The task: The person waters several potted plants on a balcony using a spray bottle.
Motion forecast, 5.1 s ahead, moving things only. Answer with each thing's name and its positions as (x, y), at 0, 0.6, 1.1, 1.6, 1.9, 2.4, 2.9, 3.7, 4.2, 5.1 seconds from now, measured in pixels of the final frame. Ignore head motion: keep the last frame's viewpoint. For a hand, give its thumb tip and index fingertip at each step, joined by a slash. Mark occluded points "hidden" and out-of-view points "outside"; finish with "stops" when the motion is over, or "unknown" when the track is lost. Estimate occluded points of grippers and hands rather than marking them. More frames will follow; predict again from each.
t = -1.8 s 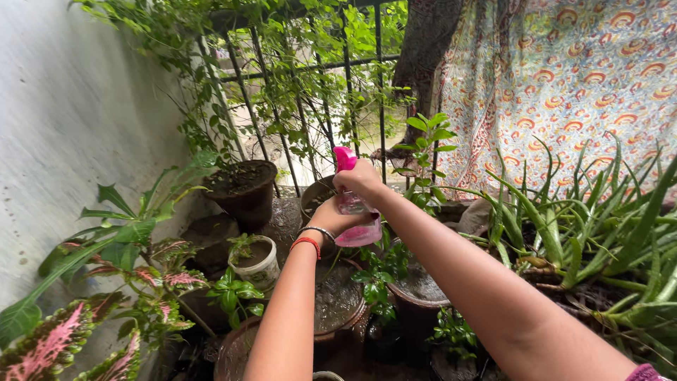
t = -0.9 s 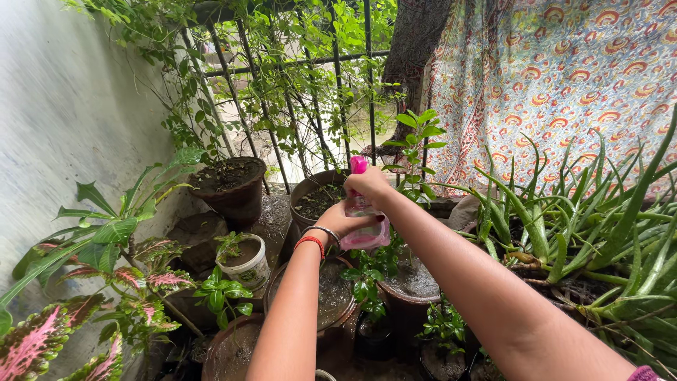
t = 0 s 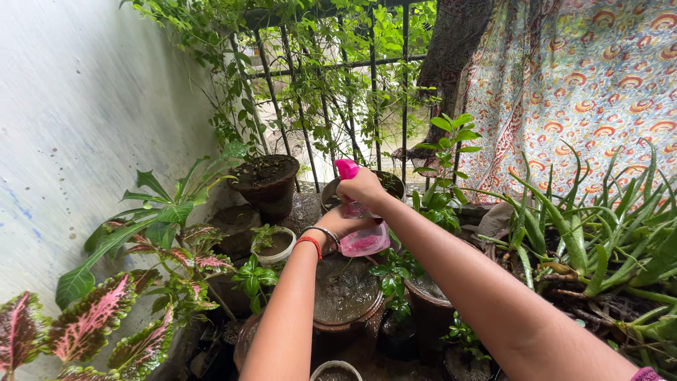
clear spray bottle with pink trigger head: (358, 211) (320, 113) (305, 82) (317, 69) (338, 64) (366, 70) (394, 75) (397, 105) (418, 117) (504, 190)
left hand: (374, 225)/(371, 212) (347, 144)/(317, 105) (330, 113)/(302, 82) (343, 100)/(312, 64) (363, 94)/(339, 66) (390, 102)/(364, 69) (416, 104)/(396, 77) (419, 139)/(394, 107) (434, 157)/(405, 116) (525, 222)/(501, 177)
right hand: (344, 195)/(348, 195) (299, 94)/(295, 82) (281, 60)/(276, 50) (294, 44)/(293, 39) (318, 39)/(316, 33) (347, 49)/(342, 39) (376, 49)/(374, 41) (382, 81)/(381, 76) (407, 90)/(408, 87) (491, 162)/(493, 163)

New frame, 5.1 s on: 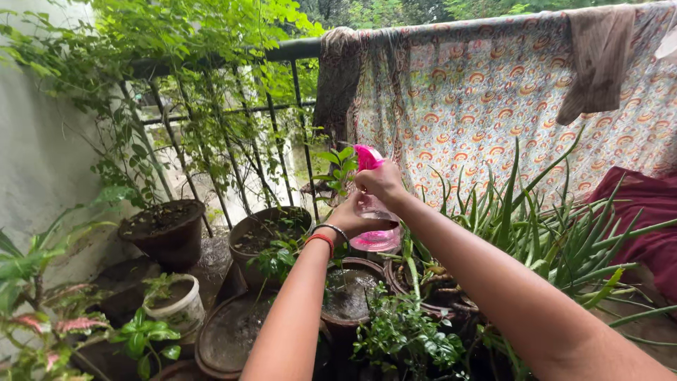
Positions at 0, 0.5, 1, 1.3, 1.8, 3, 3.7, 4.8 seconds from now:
clear spray bottle with pink trigger head: (373, 203) (368, 208) (214, 223) (87, 258) outside outside (6, 285) (56, 261)
left hand: (388, 228)/(371, 193) (387, 236)/(371, 199) (241, 253)/(233, 227) (124, 289)/(122, 256) (18, 315)/(31, 278) (29, 314)/(40, 275) (39, 306)/(56, 271) (90, 283)/(97, 244)
right hand: (361, 180)/(364, 182) (350, 184)/(349, 183) (181, 196)/(180, 193) (20, 245)/(28, 212) outside outside outside (9, 241)/(8, 227)

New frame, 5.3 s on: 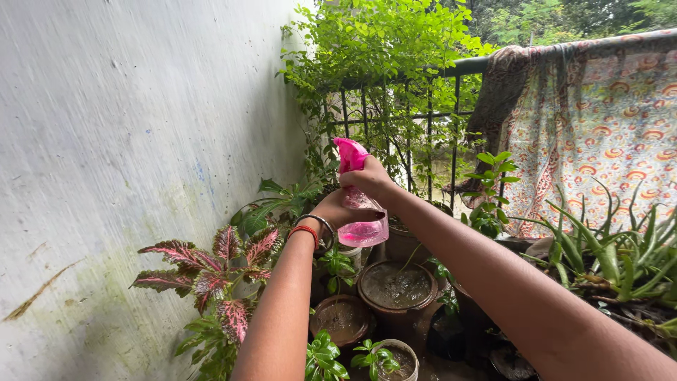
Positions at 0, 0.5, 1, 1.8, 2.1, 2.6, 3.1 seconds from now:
clear spray bottle with pink trigger head: (360, 196) (378, 210) (394, 205) (332, 227) (302, 232) (304, 225) (315, 230)
left hand: (378, 218)/(371, 196) (397, 235)/(385, 206) (418, 236)/(392, 193) (354, 254)/(336, 224) (322, 256)/(304, 228) (322, 247)/(314, 221) (337, 253)/(330, 225)
right hand: (342, 181)/(340, 174) (361, 194)/(359, 187) (375, 191)/(380, 190) (309, 210)/(311, 208) (279, 216)/(279, 212) (284, 207)/(281, 200) (297, 212)/(294, 206)

